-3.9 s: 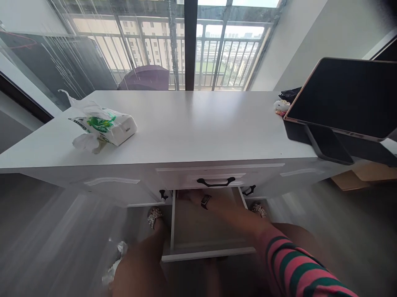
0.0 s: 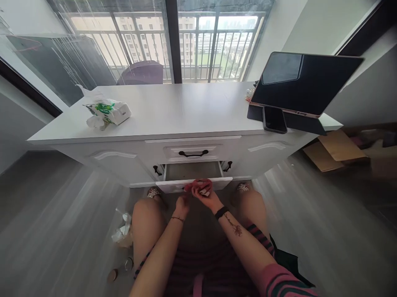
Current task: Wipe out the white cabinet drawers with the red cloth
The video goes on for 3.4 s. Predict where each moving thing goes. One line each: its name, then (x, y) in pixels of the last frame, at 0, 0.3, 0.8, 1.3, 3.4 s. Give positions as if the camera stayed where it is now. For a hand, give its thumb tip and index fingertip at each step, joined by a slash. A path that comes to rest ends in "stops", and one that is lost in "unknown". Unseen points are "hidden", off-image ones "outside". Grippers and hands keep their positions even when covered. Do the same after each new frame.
red cloth: (198, 187) (235, 182) (238, 182) (232, 181) (207, 251)
white drawer with black handle: (194, 182) (192, 182) (193, 173) (193, 167) (197, 184)
left hand: (186, 194)/(185, 192) (194, 189)/(191, 188) (192, 180)/(189, 179) (192, 170)/(191, 170) (198, 233)/(190, 222)
right hand: (202, 184)/(199, 182) (236, 181)/(235, 178) (242, 175)/(243, 177) (234, 177)/(234, 175) (215, 234)/(202, 233)

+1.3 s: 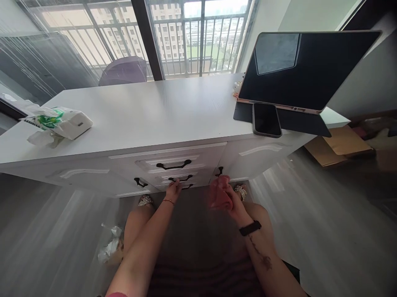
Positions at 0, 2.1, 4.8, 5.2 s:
red cloth: (220, 194) outside (179, 180) (203, 203)
white drawer with black handle: (179, 177) (165, 218) hidden hidden
white drawer with black handle: (173, 163) (173, 163) (173, 219) (175, 225)
left hand: (179, 180)/(176, 181) (163, 293)/(158, 268) (177, 192)/(185, 171) (203, 188)/(206, 182)
right hand: (222, 190)/(223, 187) (185, 293)/(170, 290) (171, 245)/(172, 237) (185, 255)/(178, 247)

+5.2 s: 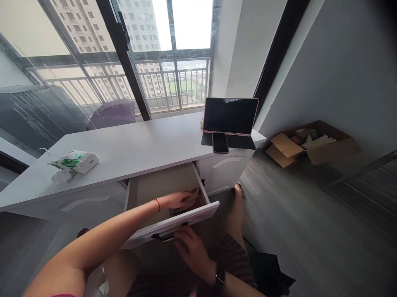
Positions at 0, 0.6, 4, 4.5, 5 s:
red cloth: (188, 204) (185, 187) (155, 218) (132, 212) (88, 277)
white drawer with black handle: (170, 226) (169, 219) (161, 248) (160, 259) (159, 256)
left hand: (187, 193)/(188, 189) (185, 200)/(193, 196) (143, 240)/(153, 235) (111, 234)/(131, 213) (118, 284)/(102, 268)
right hand: (179, 243)/(173, 237) (190, 221)/(187, 211) (189, 222)/(188, 213) (202, 218)/(198, 209) (208, 214)/(203, 209)

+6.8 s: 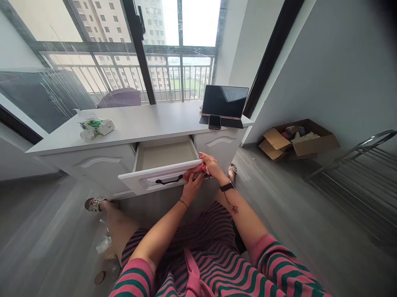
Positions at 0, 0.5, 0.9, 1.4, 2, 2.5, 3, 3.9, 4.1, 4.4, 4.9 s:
red cloth: (196, 172) (176, 185) (139, 188) (169, 176) (167, 171) (129, 182) (142, 189) (157, 213) (157, 211) (154, 211) (160, 210)
white drawer with black handle: (167, 177) (167, 177) (163, 176) (162, 172) (165, 171) (166, 172) (165, 171) (164, 152) stops
left hand: (197, 182)/(205, 177) (169, 195)/(179, 191) (131, 200)/(143, 196) (161, 187)/(175, 183) (161, 183)/(170, 179) (128, 194)/(135, 184) (152, 194)/(148, 187) (153, 222)/(152, 210) (153, 221)/(150, 210) (151, 221)/(146, 209) (162, 221)/(156, 211)
right hand: (203, 156)/(198, 154) (198, 162)/(195, 161) (196, 162)/(194, 161) (197, 161)/(194, 160) (197, 161)/(194, 160) (198, 161)/(195, 160) (191, 170)/(187, 164) (167, 160)/(164, 158) (166, 155)/(164, 154) (166, 153)/(164, 151) (169, 218)/(170, 202)

